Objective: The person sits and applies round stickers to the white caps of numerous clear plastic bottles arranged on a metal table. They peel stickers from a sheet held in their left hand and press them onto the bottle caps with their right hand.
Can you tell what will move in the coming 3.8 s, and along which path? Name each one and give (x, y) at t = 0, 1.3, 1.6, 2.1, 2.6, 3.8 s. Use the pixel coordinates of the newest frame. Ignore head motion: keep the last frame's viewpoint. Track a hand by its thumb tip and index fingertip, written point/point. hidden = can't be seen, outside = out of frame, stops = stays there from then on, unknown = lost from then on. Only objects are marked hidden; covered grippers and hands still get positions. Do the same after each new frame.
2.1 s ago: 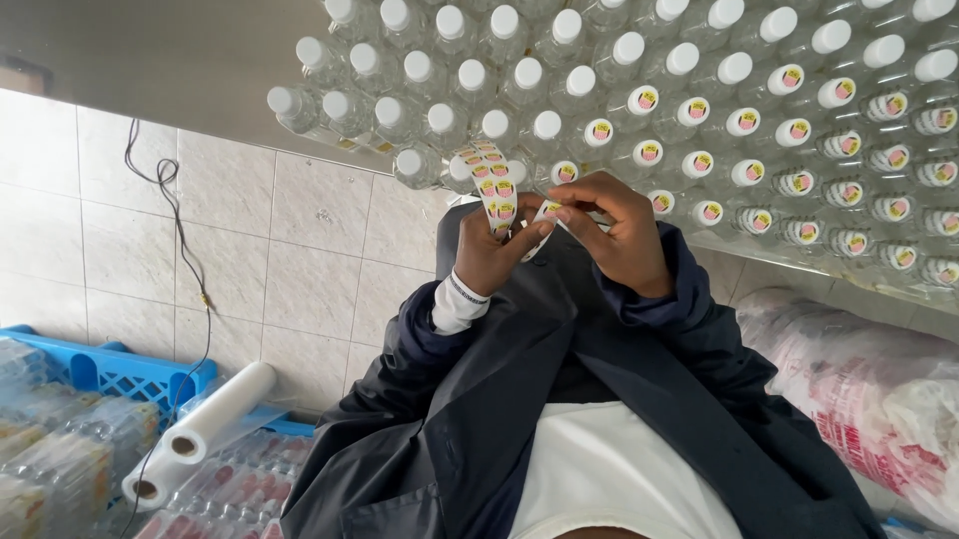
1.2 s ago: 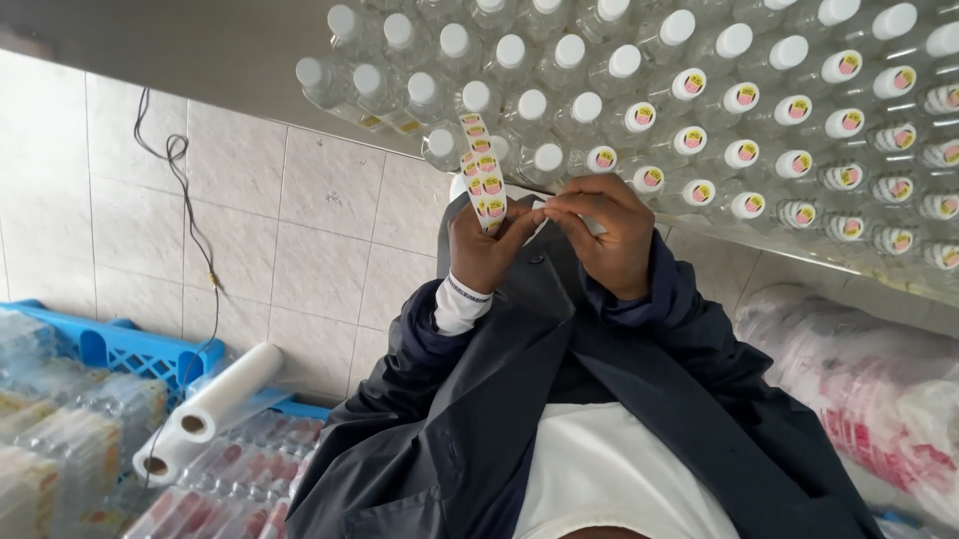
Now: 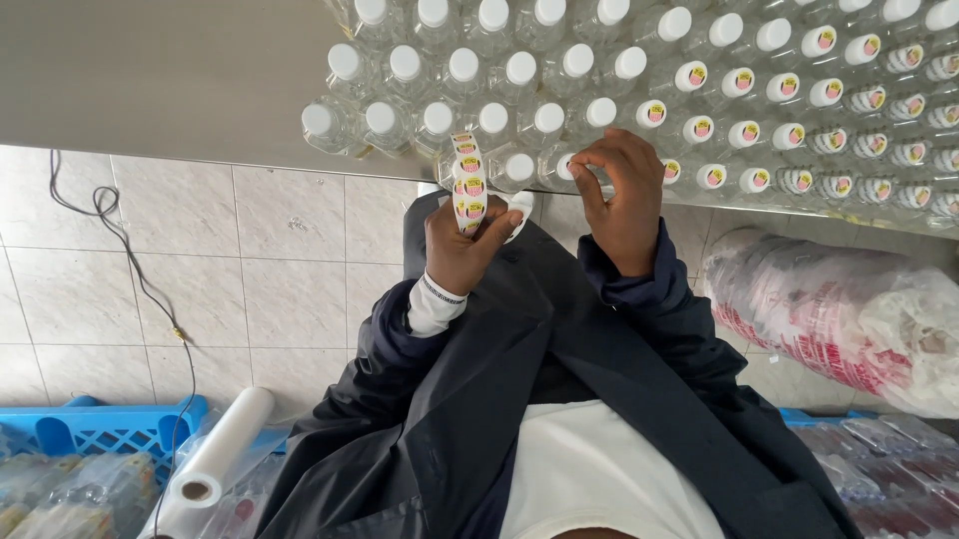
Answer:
strip of round stickers: (469, 186) (500, 195) (492, 193) (439, 201) (436, 196) (475, 196)
round yellow and pink sticker: hidden (556, 204) (547, 211) (517, 168) stops
left hand: (518, 208)/(504, 216) (558, 209)/(550, 200) (544, 219)/(535, 223) (495, 221)/(485, 230) (490, 213)/(482, 222) (529, 209)/(524, 219)
right hand: (573, 162)/(574, 163) (558, 212)/(559, 196) (551, 205)/(555, 196) (523, 160)/(523, 168) (523, 151)/(521, 158) (534, 224)/(535, 199)

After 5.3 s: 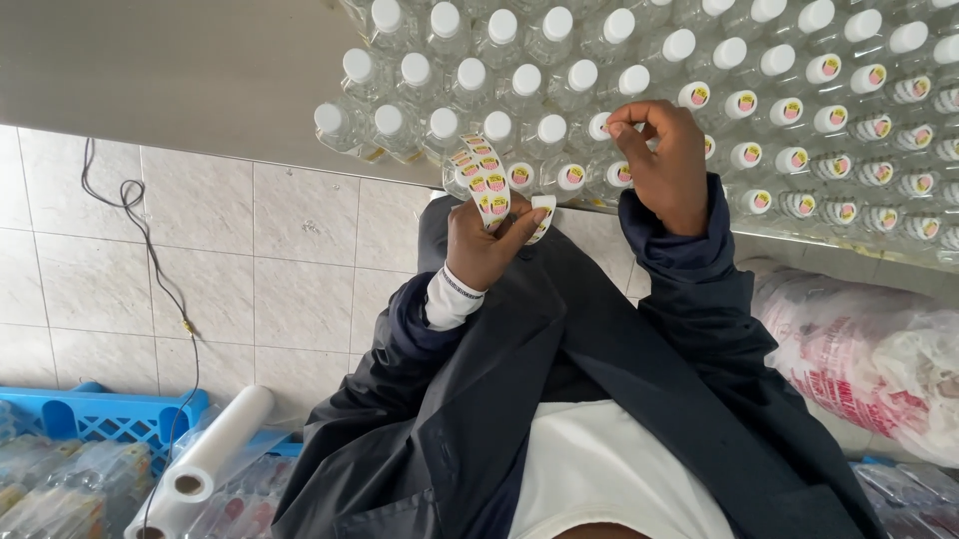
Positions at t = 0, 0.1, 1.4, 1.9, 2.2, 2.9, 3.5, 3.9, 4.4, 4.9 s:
strip of round stickers: (489, 186) (489, 184) (492, 182) (516, 184) (527, 185) (501, 184) (469, 184) stops
round yellow and pink sticker: hidden hidden hidden (574, 209) (585, 206) (558, 208) (555, 131) stops
left hand: (540, 213)/(526, 226) (540, 212)/(526, 223) (544, 207)/(528, 222) (570, 205)/(561, 212) (585, 208)/(581, 192) (558, 212)/(553, 207) (520, 209)/(512, 209) stops
right hand: (612, 120)/(611, 125) (612, 119)/(610, 125) (599, 110)/(612, 120) (575, 221)/(576, 186) (589, 212)/(587, 193) (564, 211)/(565, 198) (560, 124)/(557, 128) (555, 119)/(551, 126) stops

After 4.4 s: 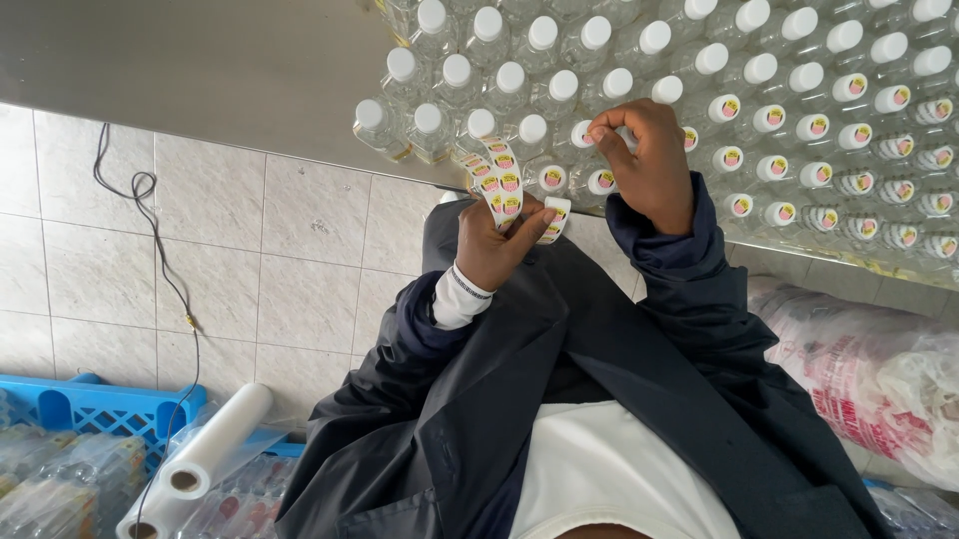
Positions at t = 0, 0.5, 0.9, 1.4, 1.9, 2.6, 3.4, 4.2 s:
strip of round stickers: (501, 184) (499, 185) (499, 186) (509, 186) (540, 186) (516, 198) (410, 208) (410, 211)
round yellow and pink sticker: hidden hidden hidden hidden (607, 208) (582, 221) (500, 174) (499, 174)
left hand: (553, 211)/(546, 212) (551, 212)/(544, 211) (548, 210)/(542, 210) (559, 212)/(548, 226) (597, 216)/(588, 198) (573, 228)/(562, 239) (473, 217)/(467, 233) (471, 219)/(464, 240)
right hand: (592, 125)/(587, 129) (588, 123)/(584, 125) (587, 128)/(588, 121) (617, 109)/(604, 105) (605, 215)/(603, 195) (582, 217)/(582, 208) (506, 171)/(502, 174) (501, 172)/(498, 165)

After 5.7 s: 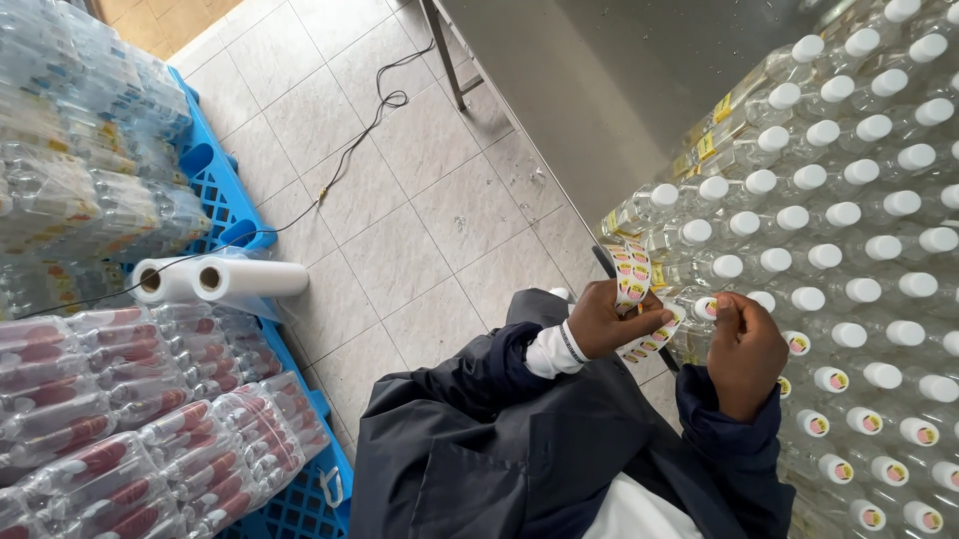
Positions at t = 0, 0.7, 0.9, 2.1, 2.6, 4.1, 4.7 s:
strip of round stickers: (632, 279) (656, 290) (657, 292) (662, 292) (662, 290) (667, 299) (674, 308)
round yellow and pink sticker: hidden (691, 335) (694, 336) (700, 336) (698, 333) (783, 358) (816, 342)
left hand: (667, 315)/(640, 326) (683, 336)/(669, 338) (685, 340)/(679, 340) (691, 339)/(690, 331) (692, 339)/(687, 336) (695, 347)/(677, 350) (697, 359)/(676, 355)
right hand: (727, 300)/(718, 298) (690, 344)/(691, 320) (691, 347)/(700, 325) (708, 339)/(712, 331) (709, 337)/(713, 330) (786, 358)/(795, 357) outside

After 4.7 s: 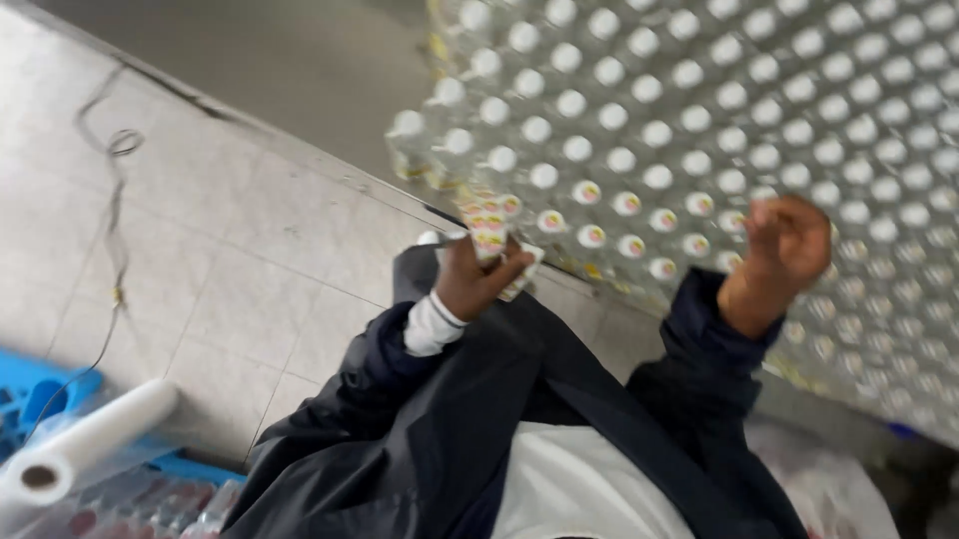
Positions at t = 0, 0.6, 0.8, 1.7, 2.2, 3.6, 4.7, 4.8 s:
strip of round stickers: (485, 225) (496, 210) (495, 210) (492, 209) (475, 221) (517, 232) stops
round yellow and pink sticker: (605, 182) (619, 158) (619, 159) (619, 157) (616, 155) (627, 157) stops
round yellow and pink sticker: hidden hidden hidden hidden hidden (591, 261) (671, 174) (671, 173)
left hand: (528, 258)/(512, 264) (536, 243)/(522, 255) (535, 240)/(522, 251) (531, 241)/(520, 250) (522, 244)/(513, 257) (566, 259)/(565, 251) (558, 263)/(544, 276) (559, 261)/(540, 278)
right hand: (762, 206)/(771, 210) (633, 153)/(628, 153) (632, 152)/(627, 153) (627, 153)/(626, 149) (621, 141)/(621, 136) (575, 260)/(577, 247) (669, 170)/(667, 174) (669, 169)/(668, 172)

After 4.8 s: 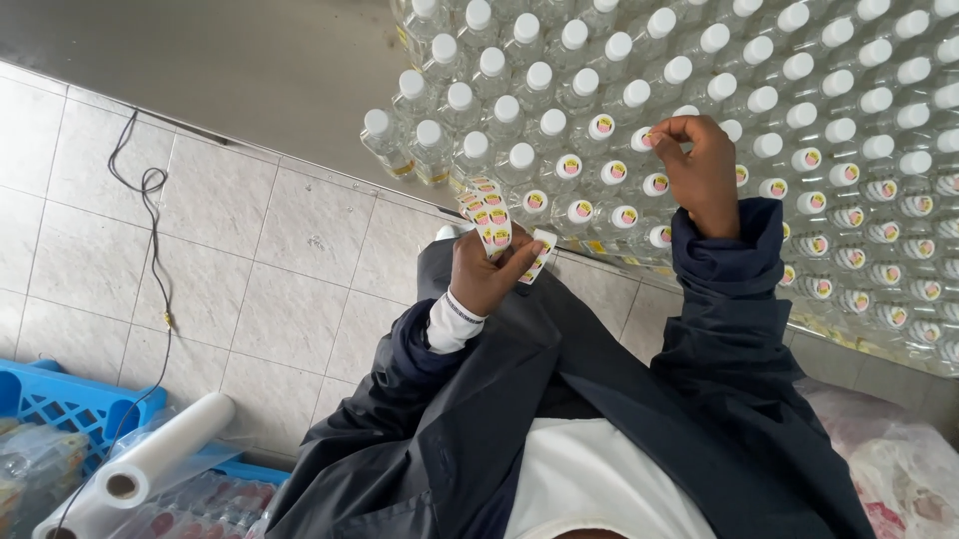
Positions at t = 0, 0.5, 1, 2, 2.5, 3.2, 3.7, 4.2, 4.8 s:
strip of round stickers: (490, 216) (495, 212) (487, 204) (533, 207) (554, 212) (531, 223) (526, 222) (524, 218) (509, 215)
round yellow and pink sticker: hidden hidden hidden (572, 295) (647, 277) (784, 142) (755, 141) (751, 135) (699, 163)
left hand: (539, 245)/(523, 264) (540, 234)/(510, 257) (531, 226)/(526, 235) (592, 241)/(593, 232) (614, 244)/(609, 242) (584, 258)/(564, 275) (579, 251)/(559, 269) (577, 250)/(559, 267) (560, 249)/(554, 257)
right hand: (655, 135)/(655, 139) (652, 127)/(671, 98) (693, 102)/(678, 88) (598, 238)/(613, 213) (615, 241)/(626, 230) (757, 130)/(753, 127) (740, 131)/(738, 127) (736, 127)/(736, 127) unknown

